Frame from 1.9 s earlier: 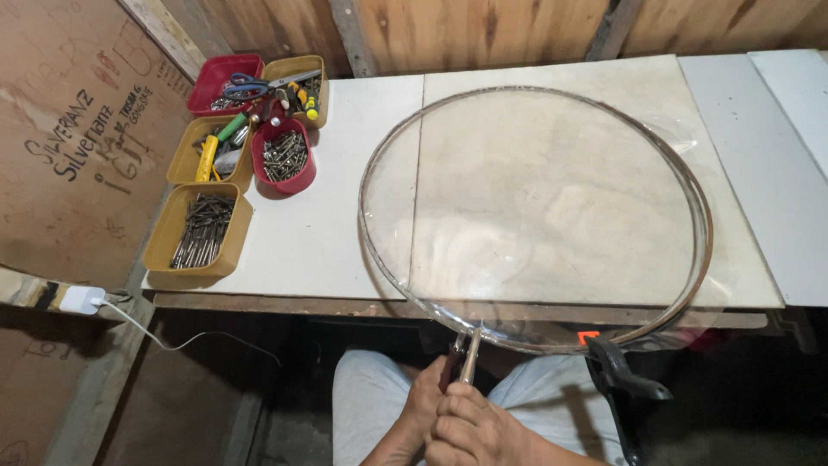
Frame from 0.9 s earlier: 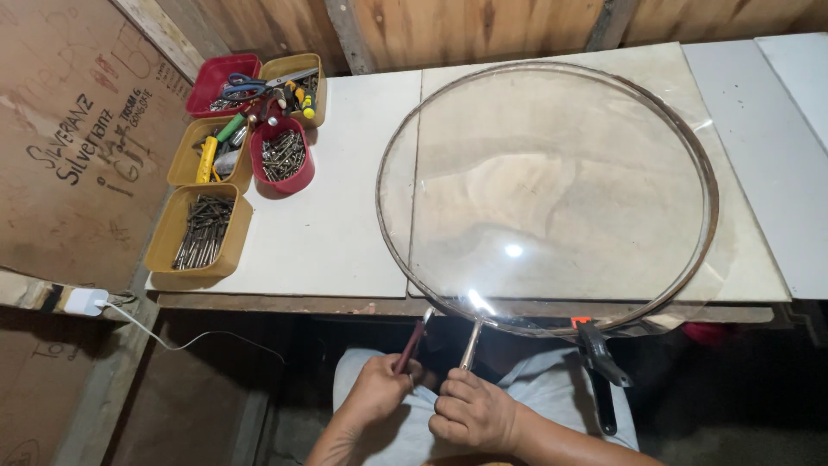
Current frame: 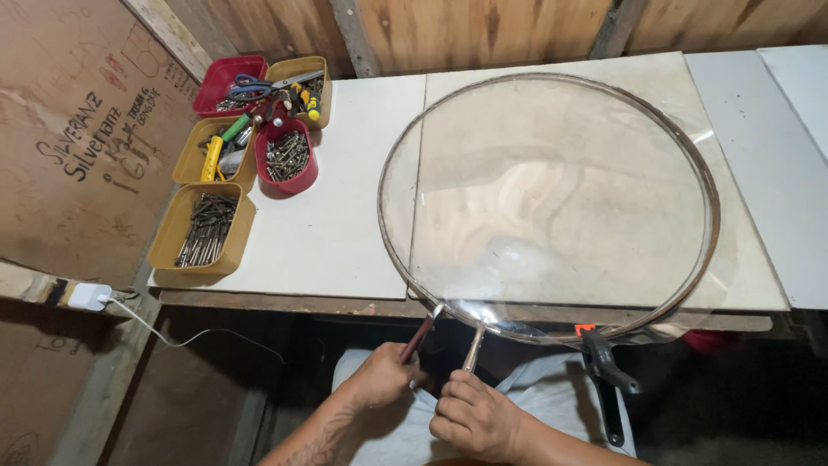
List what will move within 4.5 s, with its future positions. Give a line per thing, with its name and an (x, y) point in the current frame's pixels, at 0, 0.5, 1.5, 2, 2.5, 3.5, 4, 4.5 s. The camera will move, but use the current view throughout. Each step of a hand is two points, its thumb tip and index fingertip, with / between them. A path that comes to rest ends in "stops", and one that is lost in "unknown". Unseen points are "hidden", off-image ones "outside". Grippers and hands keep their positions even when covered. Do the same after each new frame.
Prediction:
red-handled pliers: (417, 342) (419, 346) (424, 345) (430, 348) (432, 349) (439, 353) (446, 351) (448, 348)
left hand: (422, 378)/(404, 372) (424, 383)/(422, 382) (421, 382)/(423, 381) (423, 386)/(435, 385) (428, 385)/(443, 383) (438, 384)/(433, 388) (444, 384)/(446, 386) (448, 384)/(435, 387)

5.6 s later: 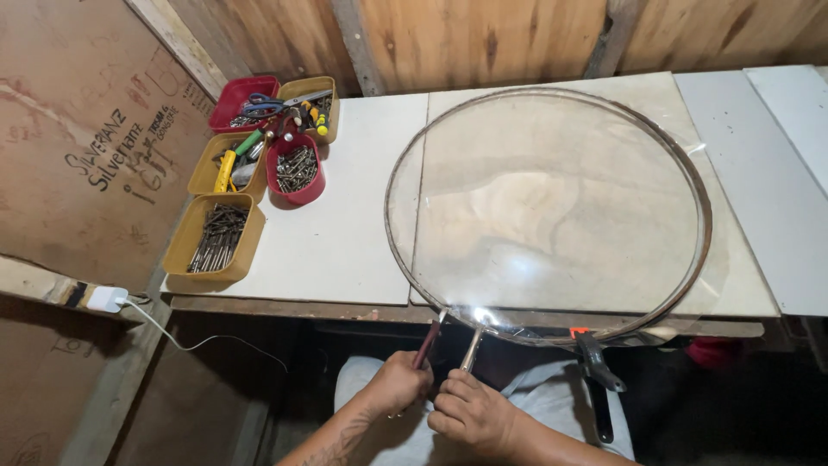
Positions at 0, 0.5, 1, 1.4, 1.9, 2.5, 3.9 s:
metal hoop with clear plastic film: (547, 216) (538, 222) (531, 221) (526, 208) (497, 200) stops
red-handled pliers: (426, 348) (425, 348) (406, 351) (359, 265) (326, 222) stops
silver locking pliers: (470, 357) (470, 361) (475, 359) (473, 343) (459, 339) (369, 299) (295, 232)
left hand: (424, 379)/(426, 382) (426, 374)/(424, 380) (406, 381)/(401, 383) (366, 301)/(348, 272) (448, 335)/(490, 364) (388, 328)/(381, 315) (343, 252)/(326, 245)
right hand: (438, 412)/(438, 418) (437, 418)/(442, 423) (447, 420)/(449, 419) (453, 386)/(448, 387) (461, 415)/(449, 392) (700, 298)/(709, 287) (671, 247)/(680, 241)

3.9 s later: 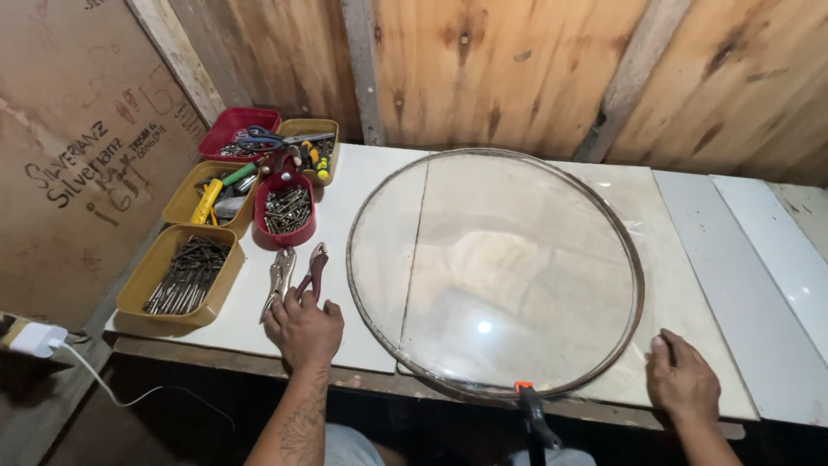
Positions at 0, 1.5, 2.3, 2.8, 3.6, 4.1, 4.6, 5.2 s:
right hand: (658, 339)/(663, 332) (666, 333)/(669, 342) (662, 333)/(668, 343) (658, 334)/(666, 341) (661, 332)/(666, 340) (658, 331)/(666, 342) (660, 330)/(665, 340) (674, 325)/(663, 350)

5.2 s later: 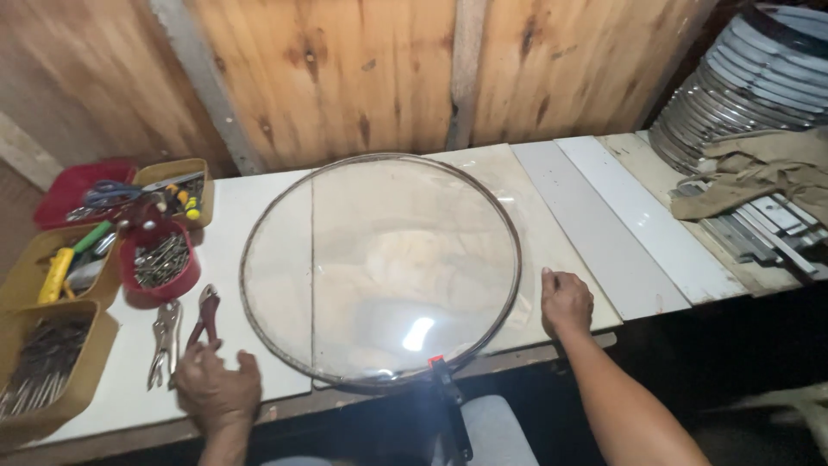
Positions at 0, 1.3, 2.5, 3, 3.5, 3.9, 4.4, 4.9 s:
metal hoop with clear plastic film: (380, 271) (413, 286) (408, 283) (397, 286) stops
black spring clamp with orange tips: (448, 391) (317, 434) (355, 451) (396, 460) outside outside (395, 444) (395, 444)
left hand: (240, 354)/(219, 347) (305, 388)/(329, 437) (367, 461)/outside outside (412, 456)/(426, 454) (388, 441)/(404, 453) (335, 422)/(341, 425) (332, 391)/(324, 414)
right hand: (549, 269)/(548, 292) (499, 377)/(503, 387) (478, 383)/(477, 388) (444, 392)/(442, 396) (447, 387)/(446, 397) (475, 374)/(470, 381) (483, 372)/(476, 382) (486, 368)/(486, 385)

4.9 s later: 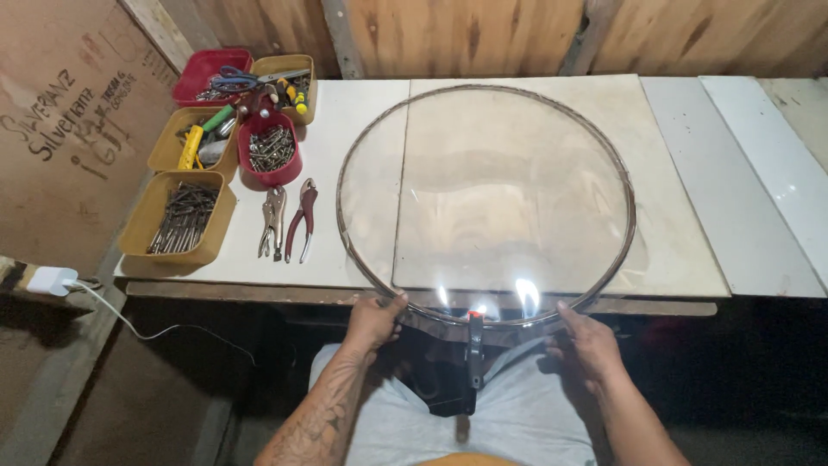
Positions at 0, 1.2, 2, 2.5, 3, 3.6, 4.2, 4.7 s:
metal hoop with clear plastic film: (486, 205) (474, 204) (473, 205) (478, 187) (479, 188) (475, 190) (471, 198) (474, 199)
black spring clamp with orange tips: (475, 349) (475, 349) (475, 349) (475, 349) (472, 320) (467, 331) (483, 344) (486, 337)
left hand: (407, 293)/(397, 311) (386, 291)/(384, 305) (386, 291)/(384, 303) (389, 270)/(390, 275) (444, 310)/(471, 342) (471, 332)/(473, 355) (495, 349)/(498, 363) (416, 315)/(433, 330)
right hand: (559, 305)/(554, 321) (604, 273)/(597, 305) (615, 249)/(620, 256) (630, 230)/(625, 232) (513, 337)/(528, 357) (513, 297)/(510, 304) (507, 309)/(507, 316) (546, 314)/(521, 329)

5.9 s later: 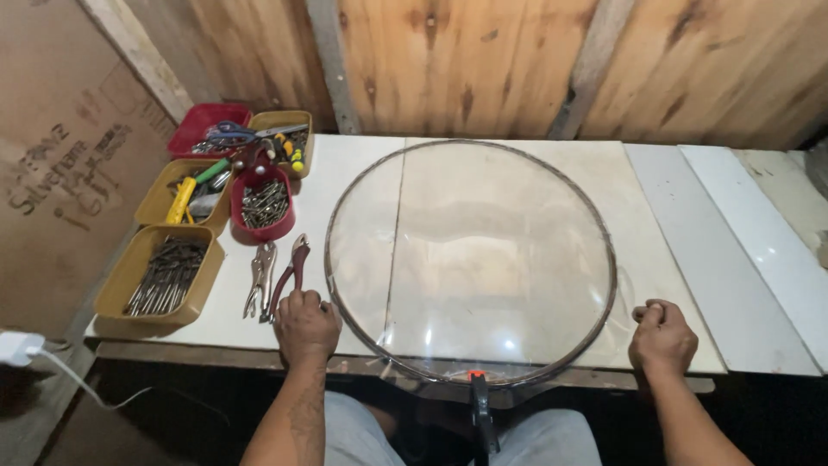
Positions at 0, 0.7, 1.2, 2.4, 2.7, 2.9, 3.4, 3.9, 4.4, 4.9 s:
metal hoop with clear plastic film: (470, 263) (470, 263) (470, 263) (464, 266) (472, 269) (490, 266) (499, 214) (520, 123) (535, 69) (520, 52)
black spring clamp with orange tips: (483, 410) (483, 410) (483, 410) (477, 395) (490, 404) (518, 390) (563, 190) outside outside hidden
left hand: (326, 306)/(317, 304) (327, 306)/(316, 303) (326, 305)/(316, 304) (412, 362)/(414, 362) (411, 339)/(417, 345) (425, 327)/(430, 330) (431, 268)/(407, 214) (379, 61)/outside outside outside
right hand: (658, 306)/(648, 304) (634, 307)/(640, 303) (636, 307)/(639, 301) (547, 366)/(542, 361) (583, 348)/(568, 343) (608, 331)/(582, 322) (677, 245)/(663, 211) (763, 54)/outside outside outside/(822, 8)

